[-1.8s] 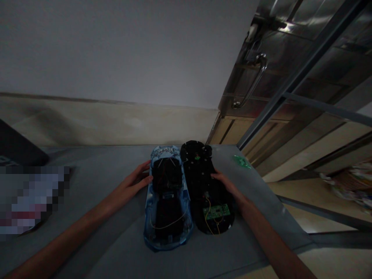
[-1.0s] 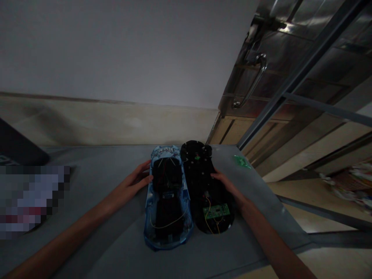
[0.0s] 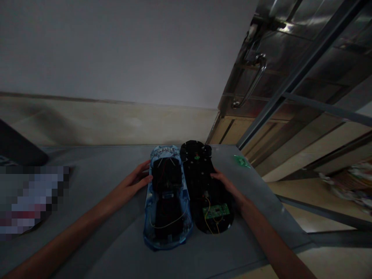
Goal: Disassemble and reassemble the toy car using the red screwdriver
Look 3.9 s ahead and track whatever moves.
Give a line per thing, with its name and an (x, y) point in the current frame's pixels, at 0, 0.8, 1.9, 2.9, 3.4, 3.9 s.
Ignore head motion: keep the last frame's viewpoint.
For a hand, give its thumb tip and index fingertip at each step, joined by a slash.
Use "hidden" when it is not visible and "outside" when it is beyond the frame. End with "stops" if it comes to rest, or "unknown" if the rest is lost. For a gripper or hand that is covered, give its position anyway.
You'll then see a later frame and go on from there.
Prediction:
black toy car chassis: (206, 188) (206, 187) (206, 187) (206, 187) (225, 187) (234, 188)
right hand: (206, 174)/(198, 165) (206, 175)/(198, 166) (206, 174)/(199, 169) (206, 174)/(200, 171) (227, 174)/(217, 184) (238, 182)/(224, 174)

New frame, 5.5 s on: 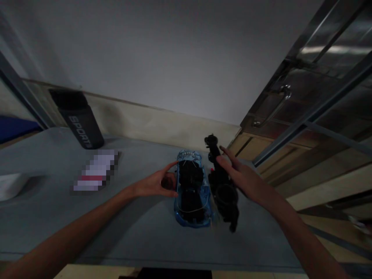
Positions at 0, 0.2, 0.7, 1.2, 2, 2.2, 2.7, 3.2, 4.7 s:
black toy car chassis: (222, 183) (201, 184) (194, 187) stops
left hand: (179, 197)/(182, 161) (178, 196)/(181, 161) (176, 195)/(181, 163) (175, 196)/(182, 163) (181, 175)/(182, 162) stops
right hand: (207, 156)/(212, 148) (188, 163)/(199, 148) (180, 170)/(192, 157) (177, 171)/(192, 157) (208, 167)/(211, 174) (207, 181)/(210, 184) (208, 182)/(209, 186) (205, 174)/(205, 180) (204, 174)/(204, 171)

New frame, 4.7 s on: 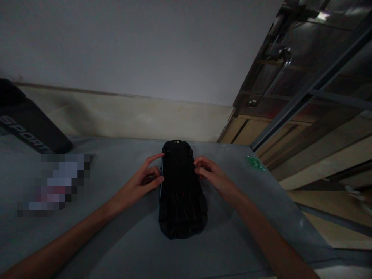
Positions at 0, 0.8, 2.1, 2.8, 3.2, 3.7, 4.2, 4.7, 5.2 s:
left hand: (166, 177)/(165, 157) (167, 176)/(166, 154) (165, 179)/(167, 159) (162, 172)/(167, 160) (162, 170)/(166, 160) (163, 170)/(166, 159) (168, 171)/(166, 161) (169, 170)/(165, 161) (165, 174)/(166, 160)
right hand: (193, 170)/(194, 167) (223, 172)/(225, 176) (224, 173)/(222, 175) (165, 177)/(165, 179) (167, 174)/(163, 176) (169, 166)/(165, 168) (204, 157)/(201, 159) (205, 158)/(201, 160) (205, 167)/(203, 166)

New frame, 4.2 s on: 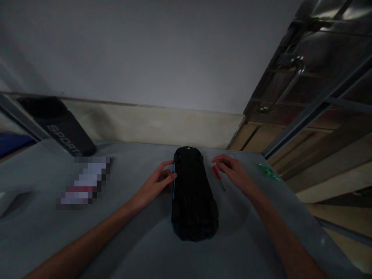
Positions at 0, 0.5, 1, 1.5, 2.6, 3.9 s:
red screwdriver: (219, 177) (219, 177) (220, 172) (222, 164) (217, 167) (215, 170)
left hand: (180, 174)/(177, 165) (181, 174)/(177, 165) (178, 177)/(177, 163) (178, 182)/(178, 163) stops
right hand: (214, 163)/(211, 164) (215, 164)/(211, 165) (215, 172)/(212, 171) (220, 160)/(221, 156) (215, 164)/(214, 162) (214, 166)/(208, 160)

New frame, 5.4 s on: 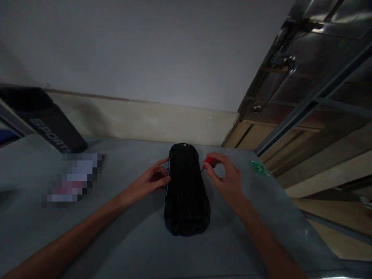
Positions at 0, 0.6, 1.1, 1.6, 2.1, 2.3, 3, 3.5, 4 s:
right hand: (206, 163)/(201, 156) (207, 163)/(203, 157) (207, 163)/(202, 157) (209, 163)/(200, 156) (209, 160)/(207, 159) (209, 163)/(207, 163) (207, 157)/(206, 162) (207, 156)/(209, 165) (204, 159)/(201, 164)

